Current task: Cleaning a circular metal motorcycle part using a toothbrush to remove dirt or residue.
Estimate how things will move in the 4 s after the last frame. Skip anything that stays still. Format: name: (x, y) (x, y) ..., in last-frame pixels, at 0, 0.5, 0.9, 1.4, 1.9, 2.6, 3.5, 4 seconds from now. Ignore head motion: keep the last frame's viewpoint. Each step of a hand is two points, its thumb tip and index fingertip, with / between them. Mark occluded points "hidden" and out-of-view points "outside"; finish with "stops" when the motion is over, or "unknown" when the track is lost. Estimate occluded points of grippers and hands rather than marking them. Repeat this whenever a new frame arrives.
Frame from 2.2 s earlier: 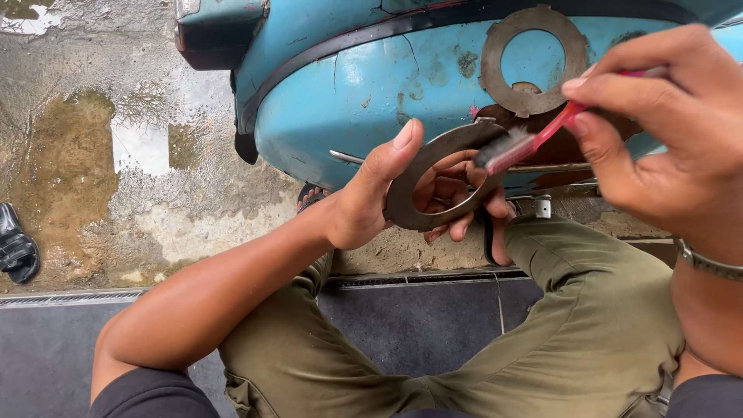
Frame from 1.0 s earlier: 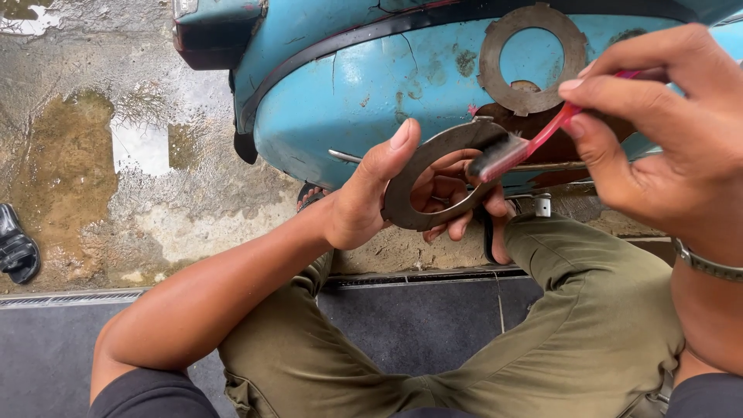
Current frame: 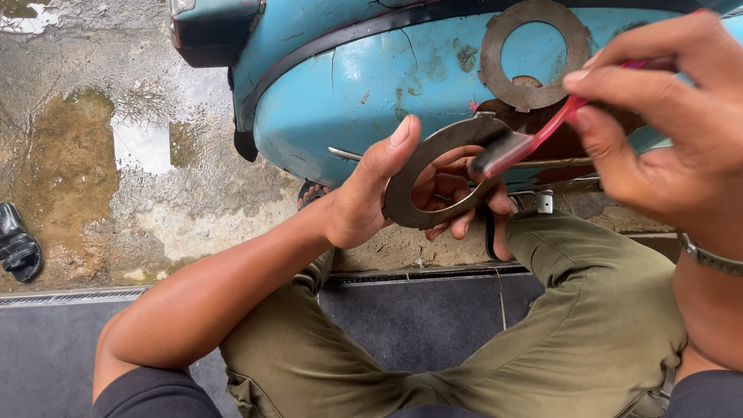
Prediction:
left hand: (413, 119)/(516, 167) (410, 121)/(512, 161) (411, 121)/(518, 157) (409, 119)/(517, 152) (407, 118)/(495, 183) (409, 123)/(523, 151) (409, 122)/(518, 158) (409, 121)/(500, 182)

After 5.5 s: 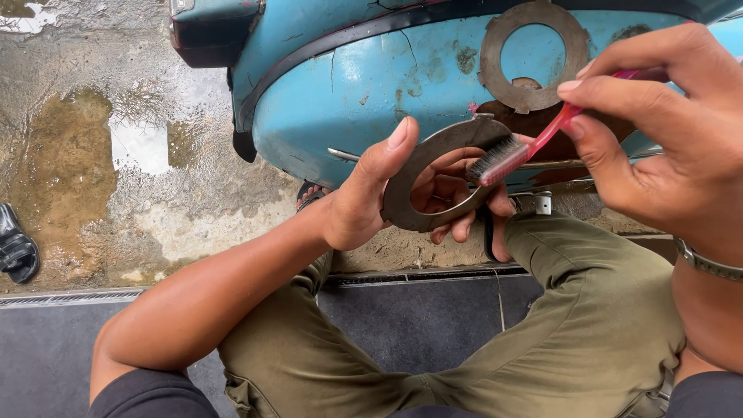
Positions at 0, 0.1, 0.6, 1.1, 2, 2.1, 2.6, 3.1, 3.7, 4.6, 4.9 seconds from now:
red toothbrush: (565, 114) (573, 107) (572, 107) (580, 102) (573, 109) (569, 113) (565, 116) (561, 121) (566, 116) (575, 108) (573, 111)
left hand: (407, 123)/(514, 162) (409, 119)/(505, 172) (406, 120)/(509, 172) (407, 122)/(495, 192) (406, 121)/(511, 169) (405, 121)/(517, 153) (405, 122)/(519, 154) (406, 122)/(520, 152) (406, 119)/(521, 149) (403, 119)/(505, 170) (402, 121)/(507, 169)
right hand: (569, 105)/(568, 83) (576, 96)/(576, 78) (579, 96)/(579, 79) (586, 96)/(586, 74) (579, 97)/(577, 79) (574, 103)/(570, 81) (572, 106)/(568, 87) (569, 111)/(565, 93) (574, 104)/(568, 87) (580, 96)/(580, 79) (581, 98)/(578, 81)

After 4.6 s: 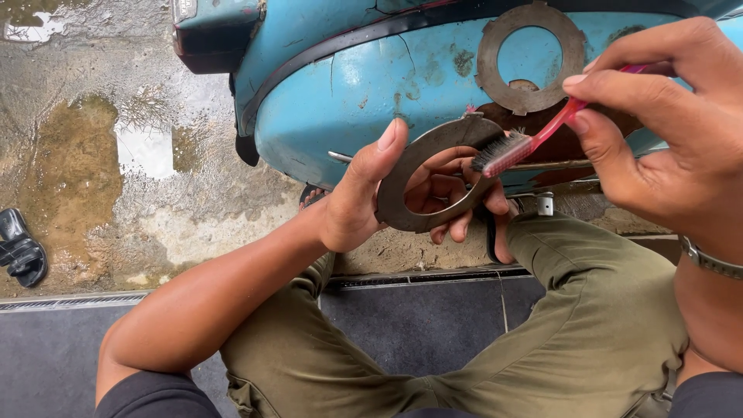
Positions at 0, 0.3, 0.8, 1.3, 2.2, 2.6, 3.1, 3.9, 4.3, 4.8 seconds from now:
red toothbrush: (570, 109) (568, 112) (571, 110) (577, 102) (565, 109) (554, 121) (551, 122) (565, 109) (548, 123) (560, 115)
left hand: (398, 122)/(501, 172) (398, 124)/(503, 170) (398, 123)/(495, 181) (401, 120)/(497, 188) (393, 121)/(509, 159) (396, 119)/(520, 128) (392, 116)/(514, 131) (390, 115)/(490, 188) (394, 116)/(517, 135) (392, 116)/(515, 135)
right hand: (575, 97)/(575, 80) (576, 99)/(573, 82) (577, 98)/(575, 80) (583, 97)/(582, 75) (568, 98)/(567, 79) (557, 112)/(552, 95) (557, 114)/(551, 97) (568, 98)/(567, 79) (553, 117)/(549, 99) (562, 104)/(560, 86)

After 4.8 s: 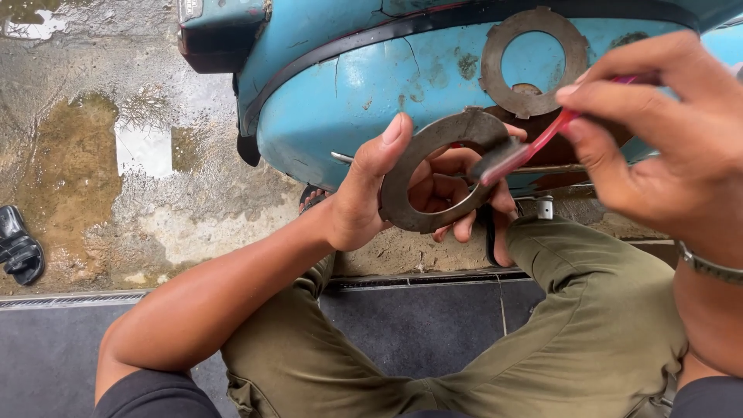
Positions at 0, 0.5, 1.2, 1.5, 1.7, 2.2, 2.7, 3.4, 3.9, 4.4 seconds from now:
left hand: (400, 116)/(520, 137) (405, 114)/(494, 195) (403, 116)/(523, 139) (403, 116)/(524, 139) (403, 119)/(523, 141) (401, 116)/(523, 142) (401, 117)/(508, 178) (398, 115)/(520, 138) stops
right hand: (566, 108)/(564, 90) (579, 101)/(579, 82) (561, 119)/(560, 99) (560, 119)/(557, 98) (560, 123)/(559, 100) (566, 112)/(565, 91) (572, 107)/(569, 90) (564, 114)/(563, 94) (563, 115)/(562, 98) (568, 114)/(566, 92)

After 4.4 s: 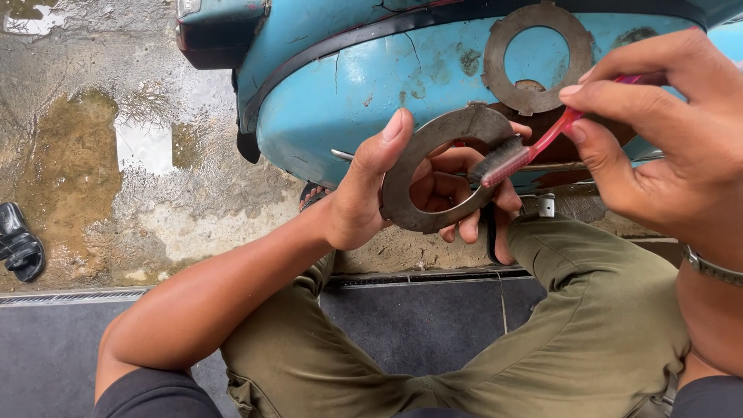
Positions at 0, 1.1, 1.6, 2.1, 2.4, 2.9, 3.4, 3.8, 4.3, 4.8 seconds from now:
red toothbrush: (568, 117) (566, 118) (562, 121) (564, 119) (561, 121) (580, 102) (572, 109) (579, 101) (571, 106) (555, 121)
left hand: (402, 111)/(525, 136) (400, 110)/(521, 134) (401, 111)/(525, 135) (398, 111)/(522, 134) (399, 108)/(522, 135) (403, 108)/(507, 198) (401, 104)/(518, 160) (397, 107)/(500, 184) (411, 109)/(507, 175) (414, 112)/(508, 169)
right hand: (573, 111)/(571, 88) (571, 110)/(570, 89) (566, 115)/(564, 95) (569, 114)/(567, 91) (565, 114)/(564, 94) (588, 94)/(585, 71) (576, 97)/(575, 79) (588, 94)/(585, 71) (577, 97)/(576, 76) (560, 113)/(558, 96)

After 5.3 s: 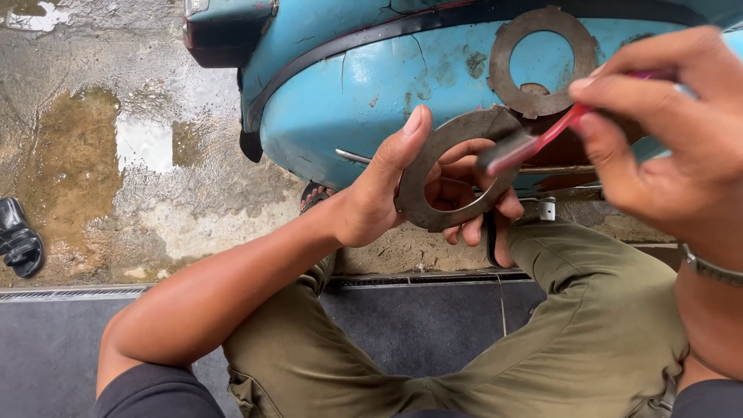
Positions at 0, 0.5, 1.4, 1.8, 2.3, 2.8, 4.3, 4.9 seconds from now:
flat metal clutch ring: (459, 168) (460, 168) (459, 167) (457, 168) (458, 167) (459, 168) (452, 93) (473, 100)
red toothbrush: (577, 111) (583, 106) (582, 107) (563, 123) (580, 107) (573, 114) (596, 26) (573, 51)
left hand: (423, 110)/(497, 199) (421, 109)/(509, 188) (421, 108)/(508, 189) (418, 111)/(520, 162) (419, 110)/(517, 171) (418, 110)/(518, 173) (389, 18)/(514, 54) (409, 19)/(539, 60)
right hand: (583, 103)/(582, 82) (590, 102)/(589, 74) (588, 105)/(585, 77) (567, 115)/(565, 96) (583, 103)/(583, 79) (577, 107)/(575, 85) (604, 26)/(604, 5) (582, 45)/(582, 25)

